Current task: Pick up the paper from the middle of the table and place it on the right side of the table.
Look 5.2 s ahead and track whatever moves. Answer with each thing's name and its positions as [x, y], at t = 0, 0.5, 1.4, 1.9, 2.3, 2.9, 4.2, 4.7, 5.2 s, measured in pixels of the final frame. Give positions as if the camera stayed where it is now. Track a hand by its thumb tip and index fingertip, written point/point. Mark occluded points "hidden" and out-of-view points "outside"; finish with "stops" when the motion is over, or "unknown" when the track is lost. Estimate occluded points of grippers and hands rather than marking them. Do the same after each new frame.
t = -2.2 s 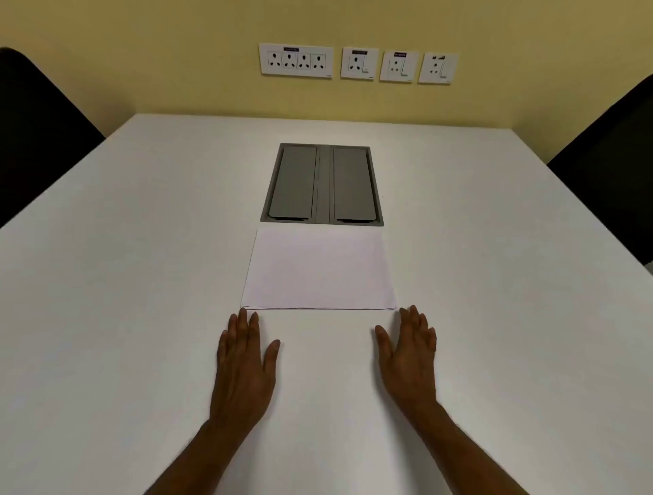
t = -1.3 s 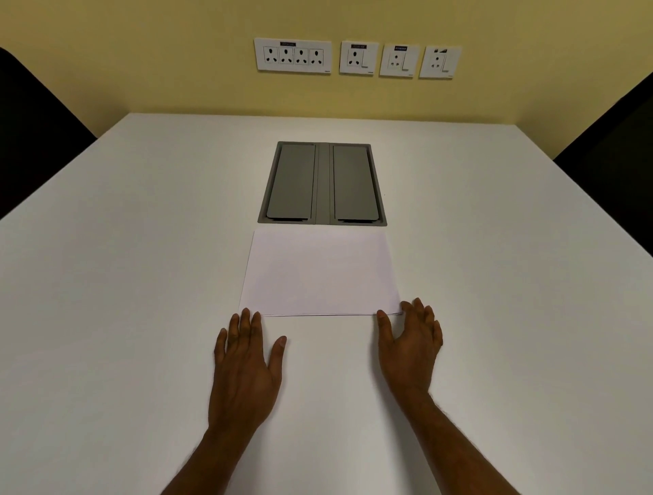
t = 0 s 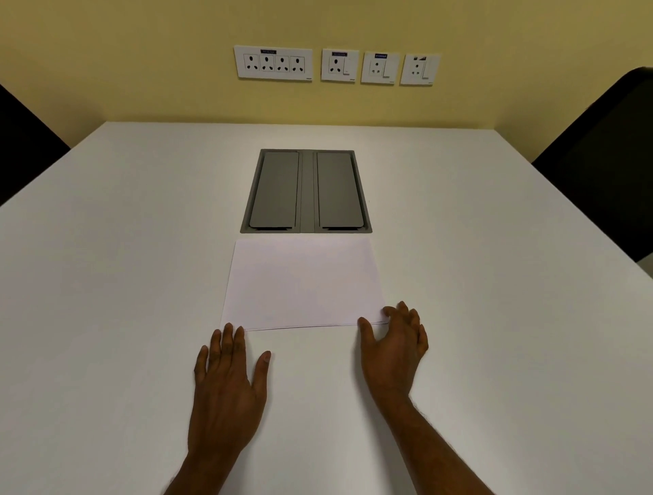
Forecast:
white paper sheet: [304, 281] [303, 280] [324, 296] [490, 329] hidden hidden hidden hidden outside
left hand: [263, 358]/[235, 330] [263, 356]/[236, 327] [226, 340]/[221, 326] [214, 443]/[213, 381] unknown
right hand: [365, 321]/[384, 312] [361, 319]/[379, 311] [423, 351]/[422, 345] outside unknown

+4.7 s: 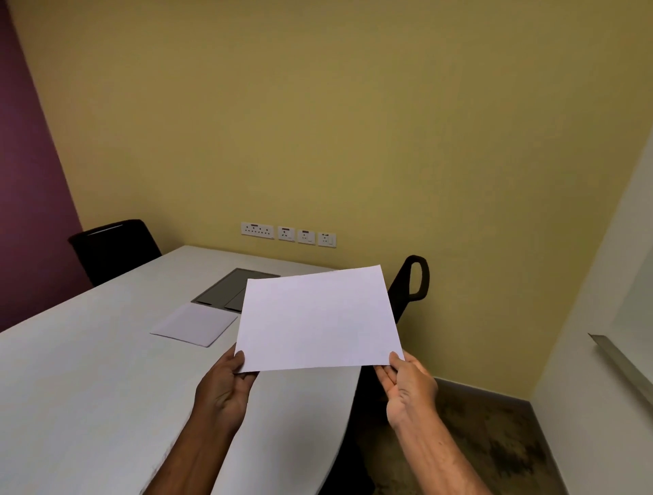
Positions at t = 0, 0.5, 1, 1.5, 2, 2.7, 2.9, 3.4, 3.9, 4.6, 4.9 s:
white paper sheet: [318, 320] [326, 300] [341, 287] [337, 288] [332, 303] [339, 311] stops
left hand: [244, 358]/[246, 346] [272, 323]/[264, 307] [305, 311]/[303, 291] [301, 304]/[303, 290] [299, 309]/[305, 300] [311, 313]/[313, 308] [311, 316]/[312, 311] [317, 314]/[314, 310] [320, 315]/[313, 306] [317, 282]/[307, 270] [314, 280]/[301, 265]
right hand: [388, 358]/[392, 351] [385, 321]/[387, 308] [390, 299]/[386, 285] [375, 300]/[372, 289] [362, 313]/[361, 306] [361, 325]/[363, 320] [359, 331]/[361, 322] [351, 319]/[357, 325] [348, 313]/[355, 316] [338, 281]/[343, 273] [335, 276]/[338, 263]

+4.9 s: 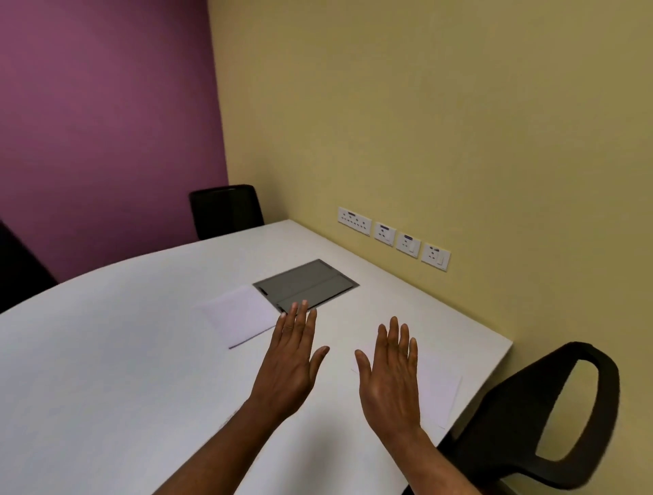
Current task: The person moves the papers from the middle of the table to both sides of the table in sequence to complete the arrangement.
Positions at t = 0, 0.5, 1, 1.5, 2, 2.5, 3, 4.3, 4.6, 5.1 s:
left hand: [323, 345]/[312, 309] [147, 363]/[128, 311] outside outside outside outside outside [36, 254]/[53, 231] [85, 269]/[103, 251] [149, 295]/[165, 282]
right hand: [362, 353]/[386, 325] [197, 366]/[243, 316] outside outside outside outside outside [42, 276]/[69, 265] [88, 289]/[113, 281] [153, 313]/[177, 311]

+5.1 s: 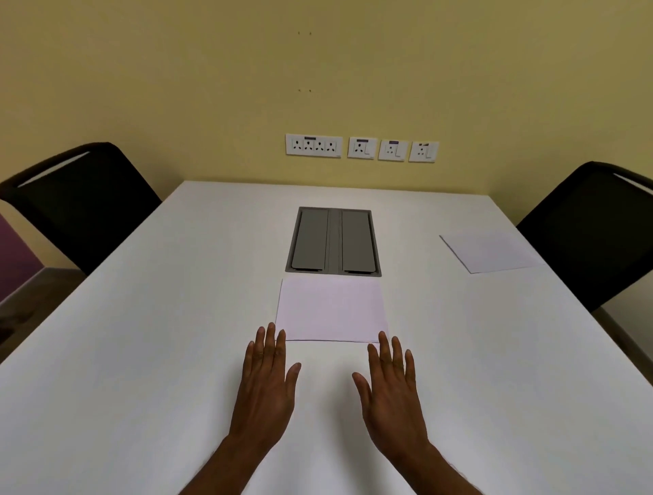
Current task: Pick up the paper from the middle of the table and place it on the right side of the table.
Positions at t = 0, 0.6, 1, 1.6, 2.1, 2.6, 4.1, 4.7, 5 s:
white paper sheet: [332, 308] [332, 308] [332, 308] [332, 308] [329, 310] [329, 310] [336, 314] [342, 325] [377, 354]
left hand: [295, 366]/[281, 332] [297, 358]/[280, 338] [298, 356]/[280, 338] [298, 356]/[281, 337] [298, 356]/[280, 339] [298, 356]/[281, 338] [287, 347]/[275, 333] [276, 351]/[273, 341] [295, 369]/[294, 369]
right hand: [359, 373]/[372, 343] [366, 358]/[385, 340] [371, 342]/[392, 333] [371, 336]/[390, 332] [370, 336]/[390, 331] [373, 338]/[385, 329] [390, 343]/[389, 342] [407, 364]/[405, 367] [454, 414]/[449, 410]

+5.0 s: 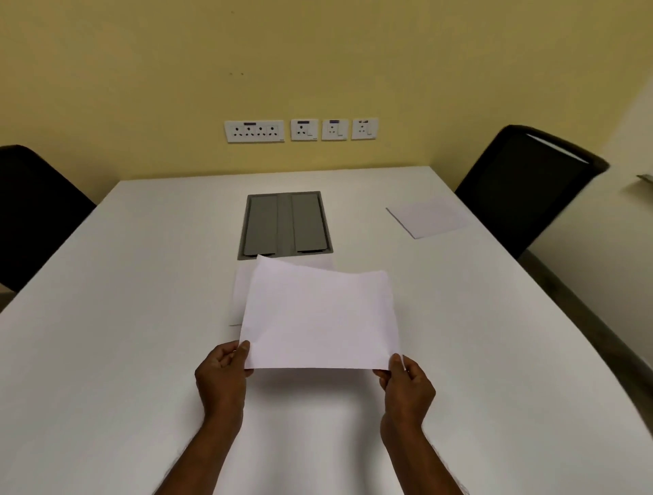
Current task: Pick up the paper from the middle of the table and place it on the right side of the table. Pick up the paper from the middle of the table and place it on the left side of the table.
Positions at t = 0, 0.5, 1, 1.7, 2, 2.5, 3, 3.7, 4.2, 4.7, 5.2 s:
white paper sheet: [320, 317] [504, 478] outside outside outside outside outside hidden hidden hidden hidden
left hand: [246, 345]/[245, 345] [365, 442]/[367, 426] outside/[459, 482] outside/[461, 494] outside outside/[458, 458] [323, 383]/[310, 351] [234, 343]/[216, 320] [249, 340]/[232, 324] [254, 331]/[233, 318] [255, 330]/[235, 320]
right hand: [396, 360]/[391, 357] outside outside outside outside outside [489, 412]/[491, 394] [339, 329]/[347, 309] [326, 322]/[336, 306] [328, 308]/[346, 301] [327, 308]/[343, 299]

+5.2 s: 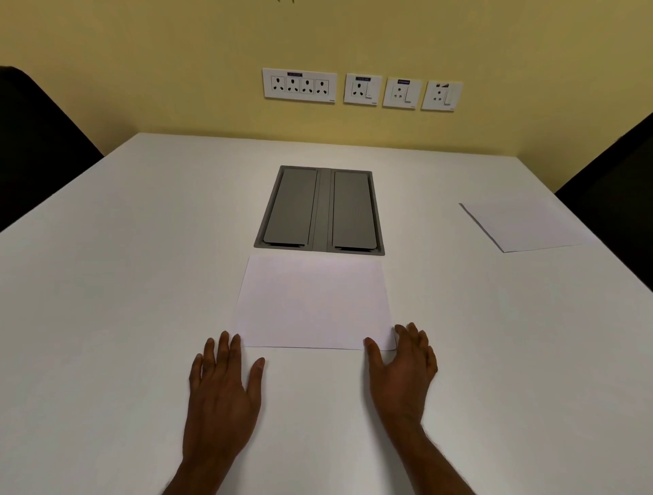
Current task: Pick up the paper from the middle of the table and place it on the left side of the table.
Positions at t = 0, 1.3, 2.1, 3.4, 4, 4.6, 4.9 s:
white paper sheet: [315, 301] [312, 300] [313, 302] [208, 379] outside outside outside
left hand: [257, 364]/[233, 337] [257, 364]/[231, 336] [244, 345]/[229, 316] outside unknown
right hand: [372, 342]/[397, 330] [381, 338]/[388, 327] [381, 345]/[390, 323] [312, 433]/[310, 424] outside outside outside

